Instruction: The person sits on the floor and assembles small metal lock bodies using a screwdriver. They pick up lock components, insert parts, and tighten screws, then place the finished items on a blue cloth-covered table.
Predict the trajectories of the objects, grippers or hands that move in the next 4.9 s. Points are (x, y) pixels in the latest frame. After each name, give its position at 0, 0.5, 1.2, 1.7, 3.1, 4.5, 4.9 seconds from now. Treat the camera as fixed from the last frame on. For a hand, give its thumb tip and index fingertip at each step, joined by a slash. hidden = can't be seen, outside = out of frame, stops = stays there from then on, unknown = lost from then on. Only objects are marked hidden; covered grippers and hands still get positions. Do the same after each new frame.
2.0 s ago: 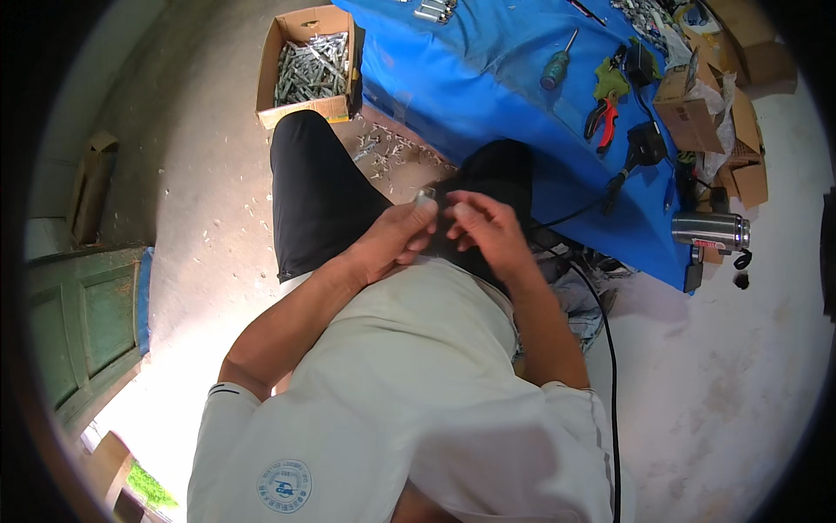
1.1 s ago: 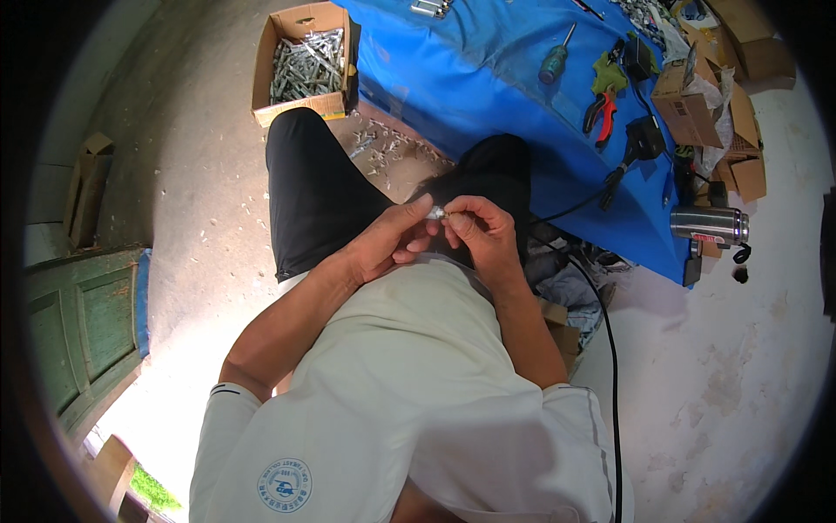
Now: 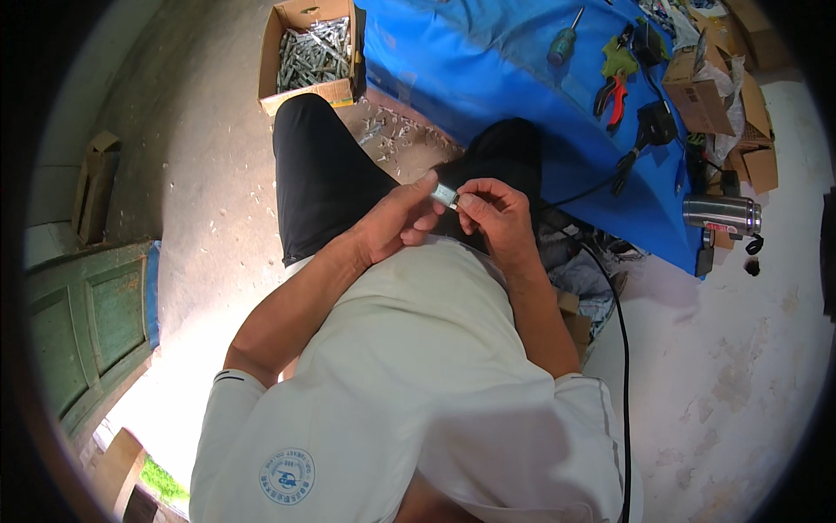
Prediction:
small silver rectangular metal body: (445, 196) (446, 194) (446, 194) (444, 193) outside outside outside
left hand: (430, 174)/(436, 210) (430, 174)/(435, 209) (431, 172)/(437, 208) (427, 172)/(435, 208) (344, 135)/(349, 156) (341, 122)/(331, 137) (341, 126)/(330, 139)
right hand: (464, 198)/(458, 194) (465, 197)/(459, 191) (464, 199)/(460, 191) (466, 200)/(459, 186) (560, 11)/(563, 11) outside outside

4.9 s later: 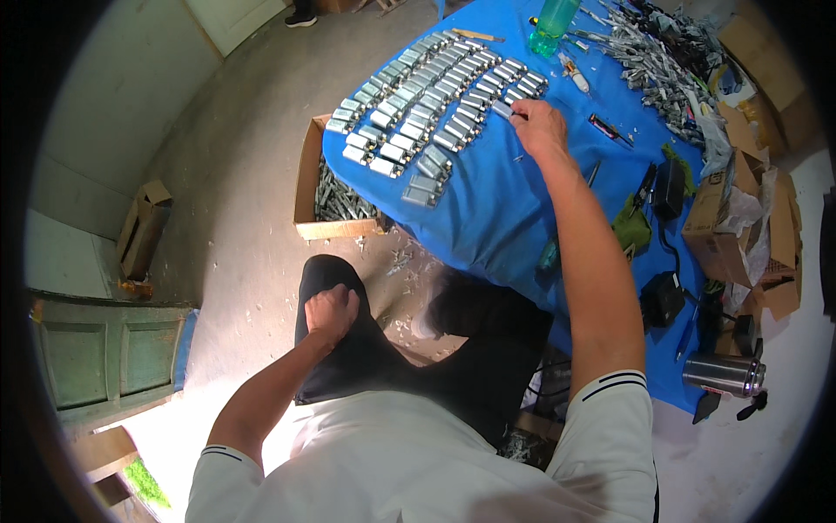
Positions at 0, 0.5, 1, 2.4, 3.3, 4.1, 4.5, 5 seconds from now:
left hand: (353, 294)/(344, 301) (351, 296)/(341, 304) (360, 290)/(350, 294) (558, 223)/(542, 235) (554, 239)/(541, 249) (554, 242)/(542, 252) stops
right hand: (512, 118)/(512, 112) (564, 108)/(562, 107) (522, 212)/(540, 205) (627, 155)/(625, 159) (622, 118)/(632, 110) (658, 104)/(681, 125) (659, 107)/(669, 118) (658, 123)/(664, 125)

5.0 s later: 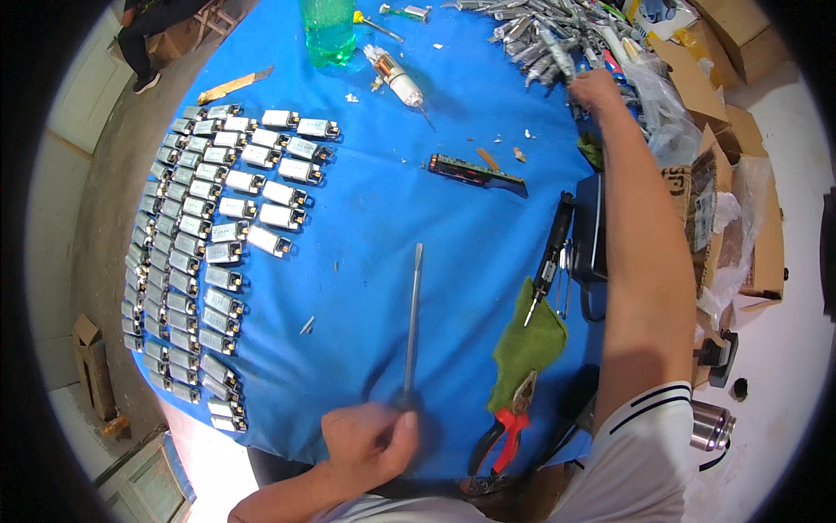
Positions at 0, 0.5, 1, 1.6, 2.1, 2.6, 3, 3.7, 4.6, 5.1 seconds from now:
green-handled screwdriver: (408, 392) (408, 392) (408, 392) (408, 392) (408, 392) (408, 392) (408, 392) (408, 392) (408, 392) (463, 475)
long grey mechanism with metal pin: (558, 55) (463, 103) (411, 119) (406, 207) (355, 465) (339, 498) (349, 480) (333, 460) (351, 433) (359, 440)
bunch of long grey mechanisms: (590, 63) (509, 112) (501, 144) stops
left hand: (413, 417)/(398, 431) (408, 397)/(399, 408) (395, 385)/(385, 398) (380, 386)/(378, 405) (282, 411)/(336, 436) (279, 472)/(314, 487) (304, 463)/(328, 470) (304, 453)/(329, 467) (321, 436)/(347, 452) (330, 441)/(350, 456)
right hand: (569, 88)/(579, 87) (503, 153)/(510, 144) (422, 140)/(429, 136) (453, 269)/(443, 274) (409, 494)/(401, 476) (387, 501)/(382, 493) (393, 484)/(389, 475) (361, 454)/(364, 445) (407, 414)/(444, 387) (473, 489)/(490, 452)

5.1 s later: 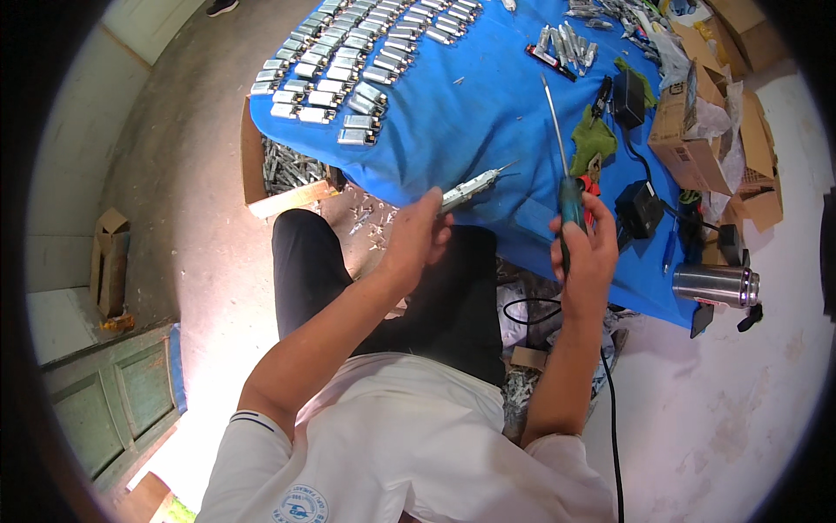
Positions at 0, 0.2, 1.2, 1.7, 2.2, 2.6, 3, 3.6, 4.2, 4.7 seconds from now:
green-handled screwdriver: (568, 180) (569, 231) (551, 308) (533, 308) (561, 300) (529, 220) (513, 210) (501, 195) (508, 201) (534, 332)
long grey mechanism with metal pin: (465, 191) (467, 189) (460, 183) (471, 188) (473, 191) (474, 226) (474, 249) (465, 235) (461, 234) (461, 202)
left hand: (437, 190)/(444, 222) (439, 188)/(447, 220) (432, 184)/(442, 214) (446, 185)/(448, 218) (446, 189)/(449, 221) (443, 226)/(450, 256) (456, 256)/(467, 289) (445, 240)/(459, 277) (440, 234)/(446, 273) (442, 197)/(441, 237)
right hand: (571, 219)/(577, 201) (578, 269)/(584, 246) (564, 340)/(568, 318) (546, 346)/(555, 320) (562, 337)/(567, 314) (497, 252)/(504, 249) (482, 243)/(484, 236) (470, 230)/(476, 227) (481, 235)/(486, 231) (536, 366)/(546, 338)

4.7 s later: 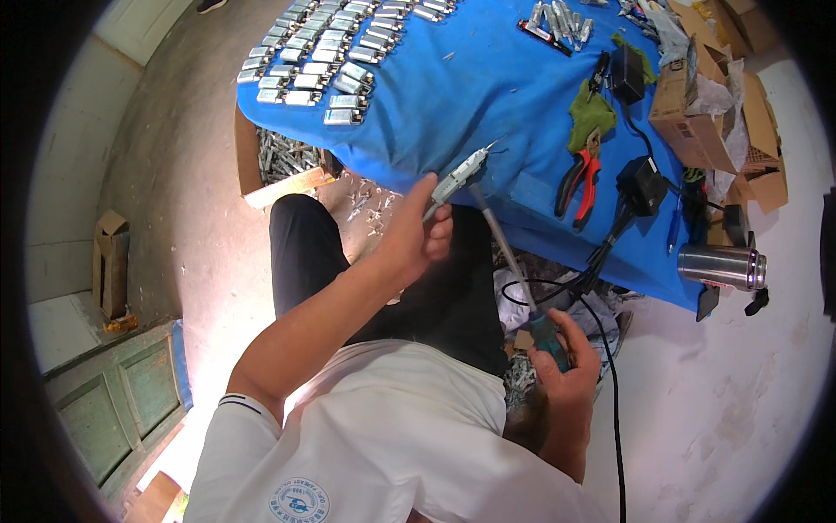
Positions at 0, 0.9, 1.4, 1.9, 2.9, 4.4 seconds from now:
green-handled screwdriver: (534, 314) (521, 300) (526, 295) (528, 288) (517, 280) (513, 274)
long grey mechanism with metal pin: (455, 179) (456, 173) (455, 169) (455, 165) (452, 157) (453, 155)
left hand: (434, 176)/(435, 217) (435, 172)/(438, 213) (436, 167)/(437, 211) (436, 163)/(436, 207) (429, 154)/(433, 198) (432, 152)/(432, 196)
right hand: (538, 350)/(547, 321) (538, 335)/(544, 307) (546, 327)/(539, 297) (552, 314)/(542, 288) (542, 300)/(531, 283) (530, 299)/(526, 279)

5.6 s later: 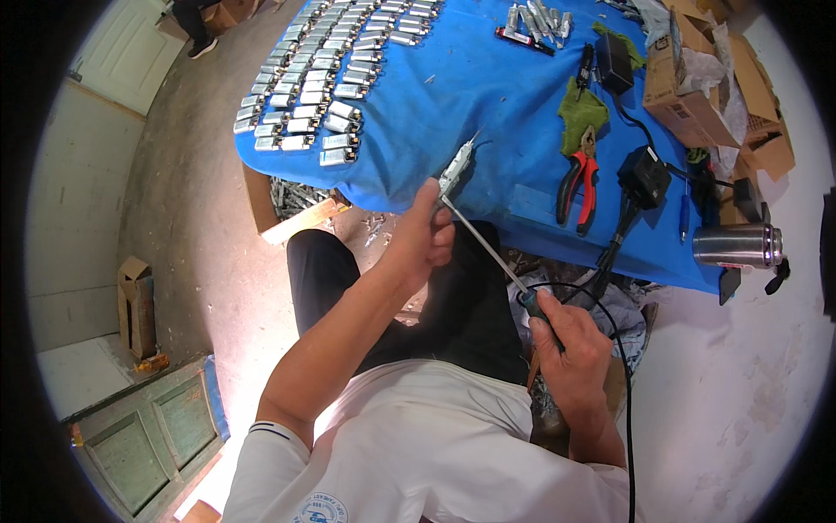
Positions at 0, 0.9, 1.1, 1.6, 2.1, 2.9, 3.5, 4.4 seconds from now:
green-handled screwdriver: (525, 293) (512, 297) (510, 301) (513, 298) (517, 298) stops
right hand: (538, 323)/(545, 296) (531, 337)/(525, 296) (522, 343)/(522, 301) (523, 330)/(528, 290) (540, 330)/(527, 299) (541, 331)/(533, 299) (545, 327)/(536, 297) (546, 325)/(531, 296)

